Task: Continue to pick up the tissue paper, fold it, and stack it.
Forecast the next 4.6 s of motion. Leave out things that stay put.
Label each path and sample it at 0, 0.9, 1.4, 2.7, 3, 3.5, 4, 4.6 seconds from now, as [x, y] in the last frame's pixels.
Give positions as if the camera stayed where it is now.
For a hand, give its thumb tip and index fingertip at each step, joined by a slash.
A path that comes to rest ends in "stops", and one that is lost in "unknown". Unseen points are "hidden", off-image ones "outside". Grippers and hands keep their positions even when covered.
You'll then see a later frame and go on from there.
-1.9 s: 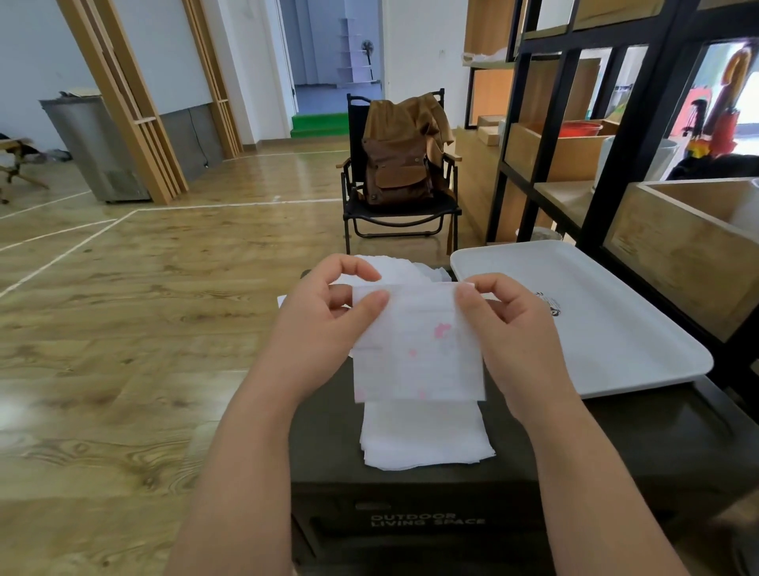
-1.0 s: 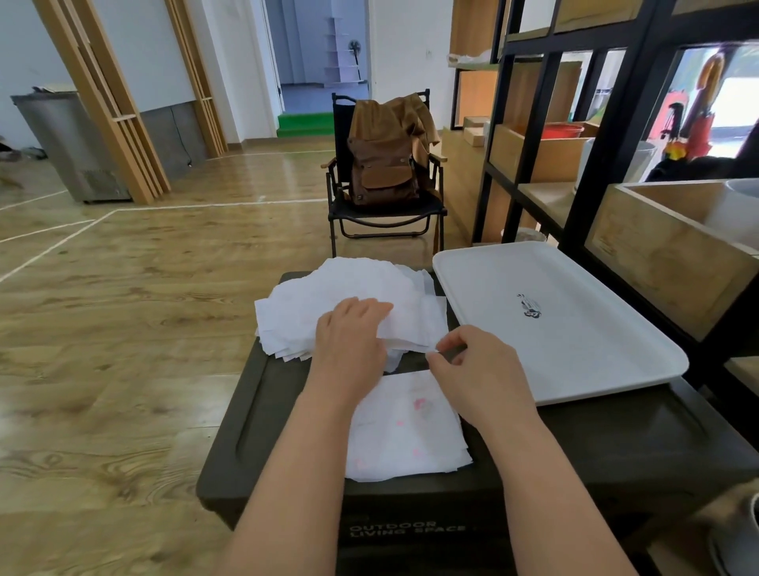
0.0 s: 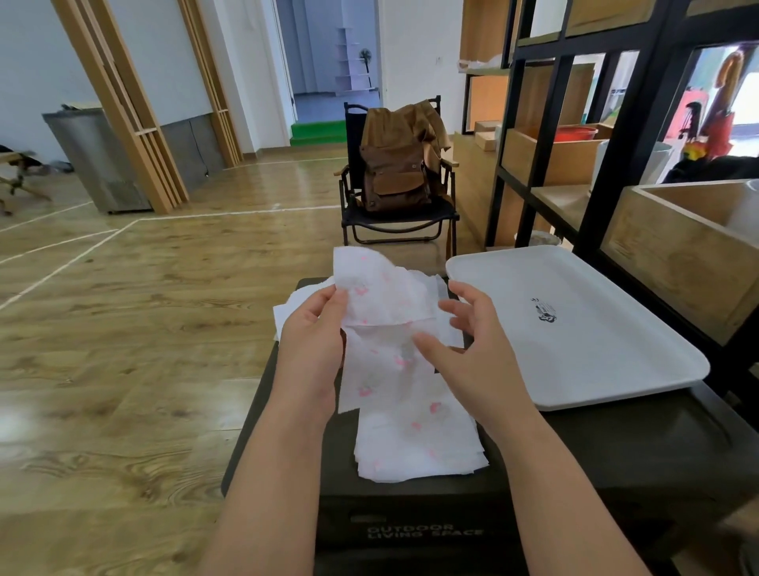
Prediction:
white tissue with pink print: [382, 328] [385, 332] [411, 342] [418, 426] stops
white tissue with pink print: hidden hidden hidden hidden [388, 306] [388, 306] [399, 324] [386, 349]
left hand: [341, 292]/[358, 286] [352, 287]/[361, 262] [374, 310]/[374, 287] [371, 333]/[359, 327] [393, 348]/[413, 314] [381, 347]/[408, 317] [384, 290]/[387, 303] [341, 309]/[347, 277]
right hand: [408, 328]/[446, 277] [417, 323]/[413, 314] [439, 309]/[439, 311] [432, 359]/[434, 333] [437, 344]/[442, 322] [440, 339]/[449, 316] [434, 328]/[451, 304] [423, 323]/[447, 286]

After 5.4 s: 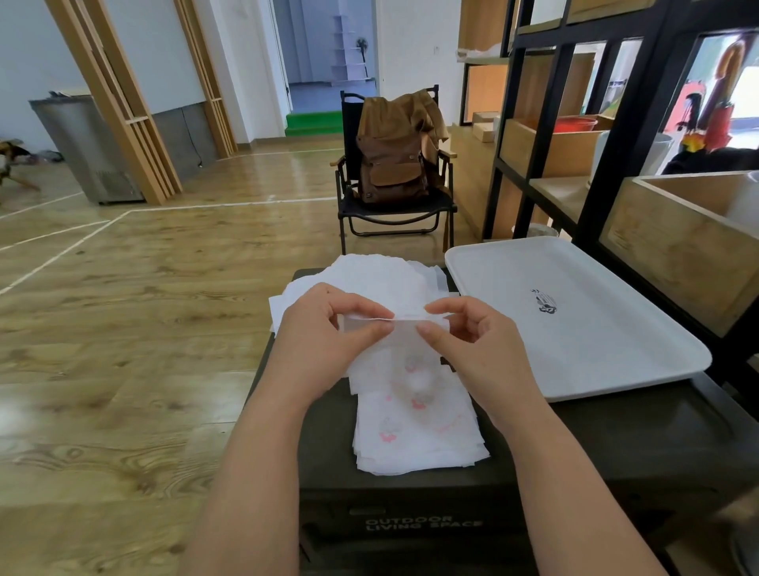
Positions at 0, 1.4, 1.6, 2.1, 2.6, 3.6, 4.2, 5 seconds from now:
white tissue with pink print: [397, 350] [418, 413] [418, 413] [418, 413] [418, 413] [418, 413] hidden hidden
plain white tissue: hidden [381, 294] [383, 295] [393, 322] [391, 323] [399, 330] [414, 409] [418, 414]
left hand: [393, 318]/[392, 308] [370, 310]/[368, 282] [368, 300]/[370, 304] [363, 290]/[378, 298] [368, 300]/[336, 272] [369, 298]/[366, 300] [358, 359]/[354, 336] [331, 278]/[354, 266]
right hand: [417, 321]/[426, 305] [430, 345]/[435, 336] [428, 344]/[433, 335] [423, 304]/[444, 281] [421, 312]/[434, 274] [432, 300]/[435, 302] [436, 366]/[441, 362] [404, 333]/[429, 289]

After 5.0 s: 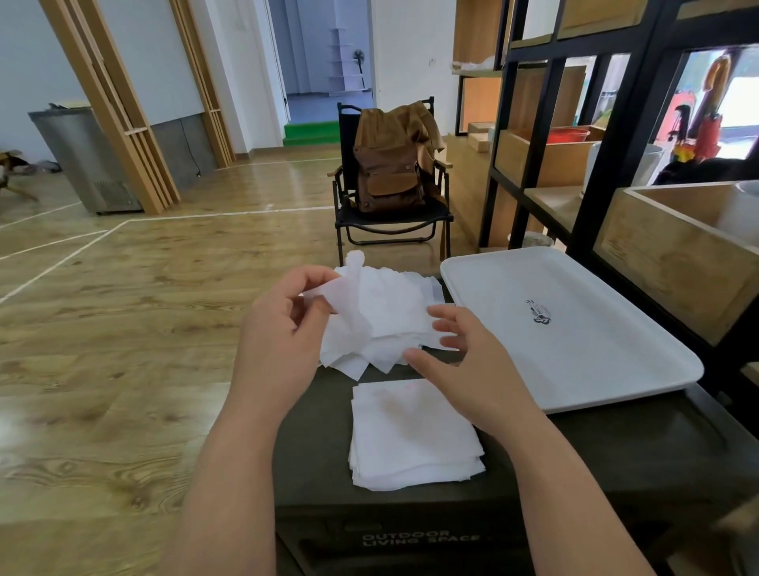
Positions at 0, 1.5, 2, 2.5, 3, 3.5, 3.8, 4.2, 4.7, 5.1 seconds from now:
plain white tissue: [344, 303] [398, 342] [402, 336] [406, 339] [405, 339] [409, 334] [401, 358] [407, 426] [413, 433] [413, 433]
left hand: [326, 293]/[349, 282] [388, 314]/[370, 258] [381, 314]/[363, 270] [380, 321]/[377, 299] [366, 309]/[370, 292] [372, 308]/[377, 311] [365, 314]/[362, 307] [367, 378]/[349, 362] [379, 330]/[384, 304] [376, 319]/[385, 317]
right hand: [399, 347]/[424, 303] [445, 305]/[439, 301] [451, 303]/[455, 279] [450, 300]/[446, 295] [457, 298]/[459, 293] [411, 328]/[434, 282] [430, 313]/[420, 342] [431, 372]/[450, 379] [426, 352]/[437, 338] [425, 350]/[435, 338]

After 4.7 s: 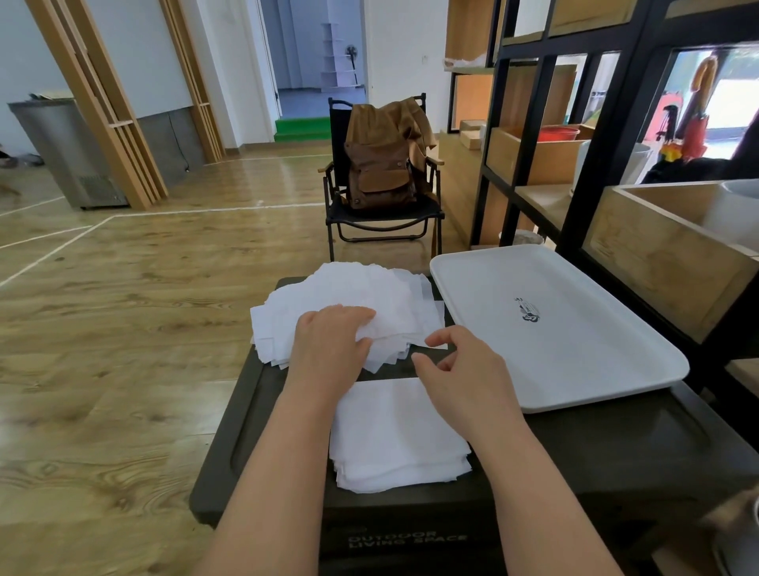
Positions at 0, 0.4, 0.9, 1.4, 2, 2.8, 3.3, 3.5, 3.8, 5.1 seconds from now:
white tissue with pink print: [370, 302] [375, 307] [373, 313] [367, 351] [377, 353] [383, 430] [387, 436] stops
white tissue with pink print: hidden hidden hidden hidden hidden hidden hidden hidden [366, 303] [378, 342]
left hand: [366, 328]/[372, 302] [362, 317]/[373, 315] [330, 264]/[353, 277] [332, 291]/[343, 259] [367, 328]/[370, 316] [356, 380]/[352, 373] [366, 326]/[362, 282] [367, 331]/[357, 288] [377, 330]/[367, 294] [341, 293]/[349, 289]
right hand: [413, 350]/[424, 336] [412, 349]/[422, 336] [412, 311]/[410, 305] [422, 311]/[451, 270] [408, 335]/[404, 314] [417, 380]/[429, 393] [407, 353]/[417, 355] [410, 351]/[420, 354] [411, 350]/[419, 352] [411, 312]/[437, 280]

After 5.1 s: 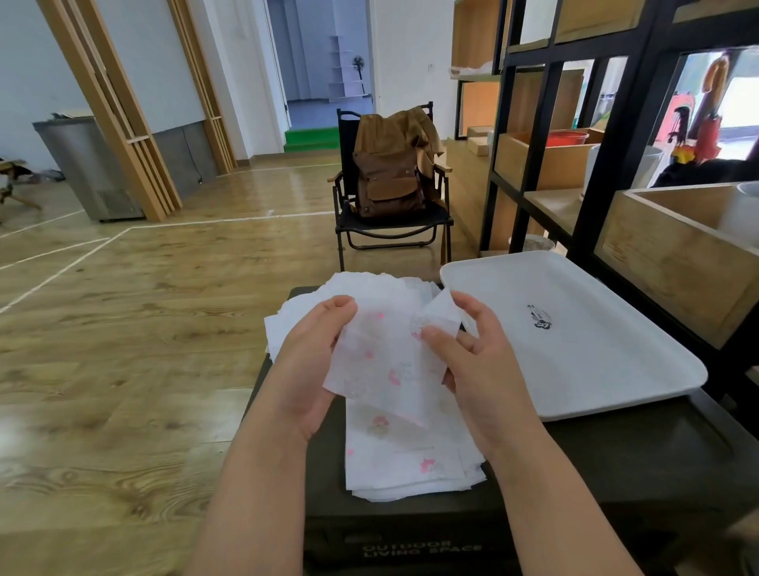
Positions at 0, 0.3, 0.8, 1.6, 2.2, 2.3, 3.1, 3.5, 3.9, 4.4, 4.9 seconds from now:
white tissue with pink print: [391, 350] [401, 355] [406, 365] [415, 379] [406, 444] stops
plain white tissue: hidden hidden hidden hidden hidden hidden [378, 305] [367, 329] [389, 353] [378, 372] [398, 368]
left hand: [354, 303]/[362, 299] [369, 320]/[377, 293] [382, 340]/[379, 334] [382, 341]/[389, 365] [366, 356]/[344, 331] [367, 354]/[365, 305] [361, 302]/[367, 314] [326, 287]/[348, 301] [361, 329]/[362, 308] [359, 343]/[364, 329] [363, 327]/[365, 323]
right hand: [423, 321]/[448, 289] [423, 336]/[448, 275] [424, 331]/[431, 329] [439, 329]/[424, 343] [428, 380]/[440, 371] [429, 365]/[440, 359] [425, 348]/[431, 344] [407, 327]/[427, 290] [408, 342]/[429, 288] [416, 346]/[410, 346] [444, 313]/[433, 335]

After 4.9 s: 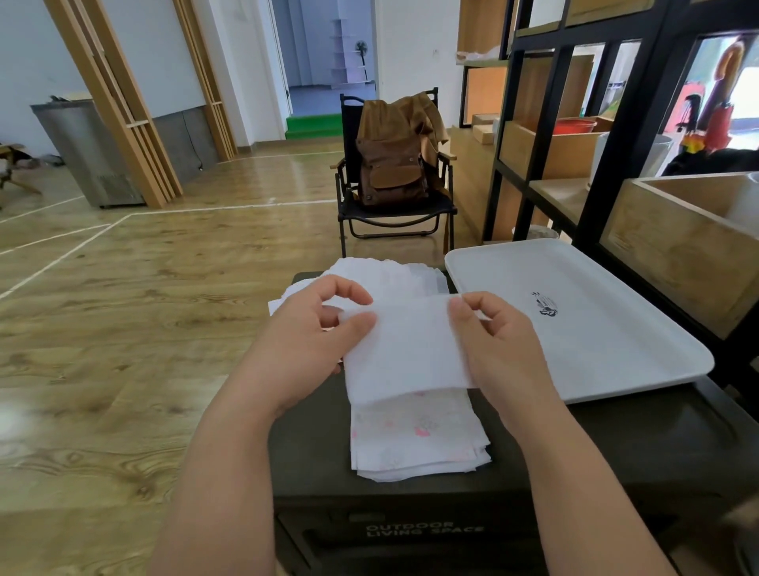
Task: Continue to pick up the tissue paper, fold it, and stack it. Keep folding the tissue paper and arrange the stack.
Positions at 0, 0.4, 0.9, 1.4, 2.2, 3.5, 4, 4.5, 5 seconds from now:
plain white tissue: [406, 349] [410, 420] [409, 423] [409, 423] [409, 423] hidden hidden hidden hidden
plain white tissue: hidden hidden [354, 306] [378, 284] [399, 346] [406, 426] stops
plain white tissue: hidden hidden hidden hidden hidden hidden [379, 300] [383, 310] [376, 338]
left hand: [369, 309]/[372, 305] [373, 387]/[362, 374] [351, 348]/[364, 315] [348, 284]/[362, 300] [362, 318]/[371, 301] [352, 336]/[342, 341] [368, 322]/[360, 282] [359, 297]/[364, 307] [322, 293]/[349, 289]
right hand: [451, 296]/[440, 319] [437, 385]/[454, 391] [424, 354]/[445, 354] [422, 332]/[428, 326] [425, 328]/[426, 310] [442, 355]/[453, 349] [429, 349]/[431, 349] [431, 344]/[431, 345] [401, 314]/[428, 274]

